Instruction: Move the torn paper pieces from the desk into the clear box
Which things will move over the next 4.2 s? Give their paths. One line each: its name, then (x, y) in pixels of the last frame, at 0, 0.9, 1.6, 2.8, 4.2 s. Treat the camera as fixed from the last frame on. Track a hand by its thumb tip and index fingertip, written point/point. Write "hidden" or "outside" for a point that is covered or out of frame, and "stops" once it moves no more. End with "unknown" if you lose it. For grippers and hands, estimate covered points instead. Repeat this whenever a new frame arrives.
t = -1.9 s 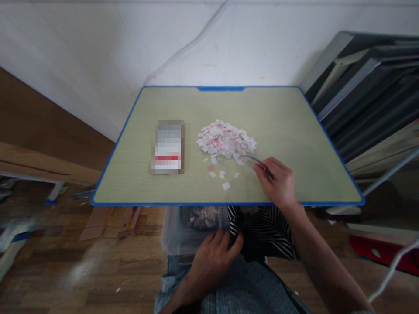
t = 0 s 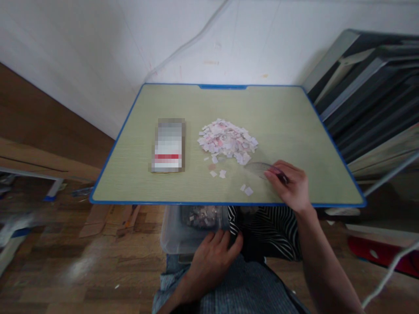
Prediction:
clear plastic protractor: (263, 169) (259, 167) (244, 180) (238, 177) (273, 194)
few white paper scraps: (247, 190) (247, 190) (247, 190) (247, 190) (261, 201)
right hand: (265, 175)/(271, 182) (260, 173)/(261, 178) (246, 181)/(247, 185) (240, 177)/(241, 181) (276, 191)/(283, 197)

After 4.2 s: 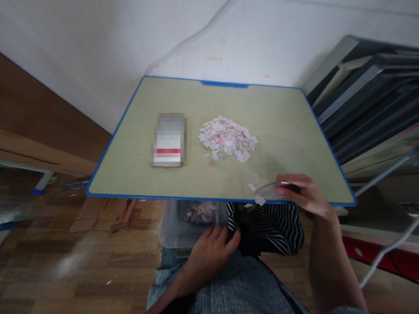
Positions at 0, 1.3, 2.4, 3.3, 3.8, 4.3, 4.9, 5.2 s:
clear plastic protractor: (271, 191) (247, 174) (237, 153) (230, 164) (229, 165) (222, 154) (234, 161) (243, 161)
pair of white paper scraps: hidden hidden hidden hidden hidden (221, 165) (224, 168) (227, 172)
right hand: (274, 188)/(280, 194) (251, 176)/(258, 187) (242, 158)/(250, 167) (233, 167)/(238, 174) (232, 166)/(237, 173) (225, 157)/(231, 165) (235, 161)/(245, 169) (246, 162)/(255, 170)

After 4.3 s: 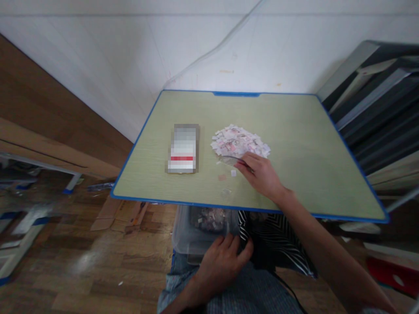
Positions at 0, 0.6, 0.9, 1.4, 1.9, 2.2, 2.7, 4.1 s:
clear plastic protractor: (234, 162) (247, 169) (255, 170) (266, 182) (267, 183) (270, 185) hidden (244, 188)
pair of white paper scraps: (233, 173) (236, 176) (239, 179) (245, 191) (248, 196) (250, 201) hidden hidden
right hand: (237, 165)/(243, 173) (247, 169)/(258, 177) (259, 170)/(268, 179) (268, 181)/(279, 190) (276, 184)/(287, 194) (273, 186)/(284, 196) unknown

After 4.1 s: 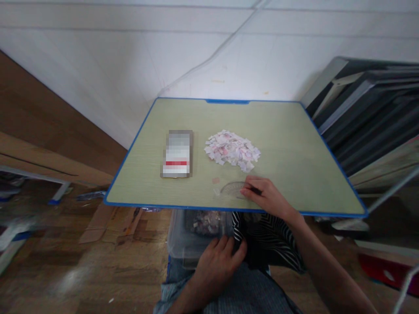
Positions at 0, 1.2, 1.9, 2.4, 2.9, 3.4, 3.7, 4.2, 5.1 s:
clear plastic protractor: (236, 189) (213, 203) (222, 205) (266, 164) (264, 171) (255, 178) (257, 180) (255, 175) (261, 171)
pink paper scrap: (216, 181) (211, 213) hidden hidden hidden hidden hidden hidden hidden
small cluster of white paper scraps: hidden hidden hidden (246, 167) (242, 173) (238, 180) (238, 180) (236, 182) (237, 184)
right hand: (242, 187)/(252, 196) (215, 204)/(224, 208) (226, 203)/(234, 208) (267, 170)/(272, 178) (266, 174)/(275, 185) (262, 177)/(270, 185) (262, 177)/(272, 186) (261, 176)/(268, 185) (265, 173)/(273, 182)

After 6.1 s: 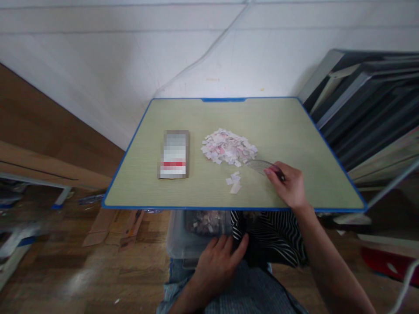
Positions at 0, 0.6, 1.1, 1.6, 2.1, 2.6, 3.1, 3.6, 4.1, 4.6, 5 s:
clear plastic protractor: (263, 167) (260, 169) (260, 168) (260, 168) (260, 168) (255, 174) (252, 175) (249, 176) (249, 178) (249, 173) (253, 176)
left hand: (234, 257)/(246, 236) (237, 173)/(236, 169) (234, 168)/(233, 169) (230, 170)/(228, 170) (221, 179)/(219, 162) (238, 255)/(251, 243) (237, 248)/(244, 233) stops
right hand: (265, 171)/(270, 178) (265, 171)/(269, 179) (265, 171)/(269, 178) (265, 171)/(269, 178) (264, 172)/(267, 178) (258, 175)/(263, 182) (257, 176)/(263, 183) (255, 177)/(257, 183) (253, 178)/(257, 184) (254, 175)/(258, 180) (256, 176)/(265, 185)

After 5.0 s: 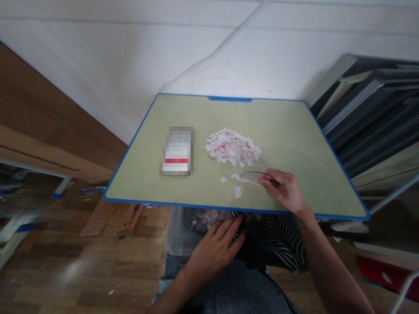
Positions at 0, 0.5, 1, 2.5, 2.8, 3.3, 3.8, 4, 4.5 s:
clear plastic protractor: (256, 177) (257, 177) (246, 178) (263, 178) (266, 182) (257, 193) (270, 195) (272, 201) (277, 202)
small cluster of white paper scraps: (238, 184) (239, 186) (239, 187) (250, 197) (252, 198) (252, 200) (265, 206) (265, 206) (267, 212)
right hand: (259, 178)/(268, 187) (260, 179)/(266, 187) (249, 180)/(252, 185) (265, 180)/(274, 189) (267, 182)/(278, 191) (263, 192)/(265, 197) (276, 199)/(278, 204) (277, 202)/(280, 208) (283, 204)/(286, 210)

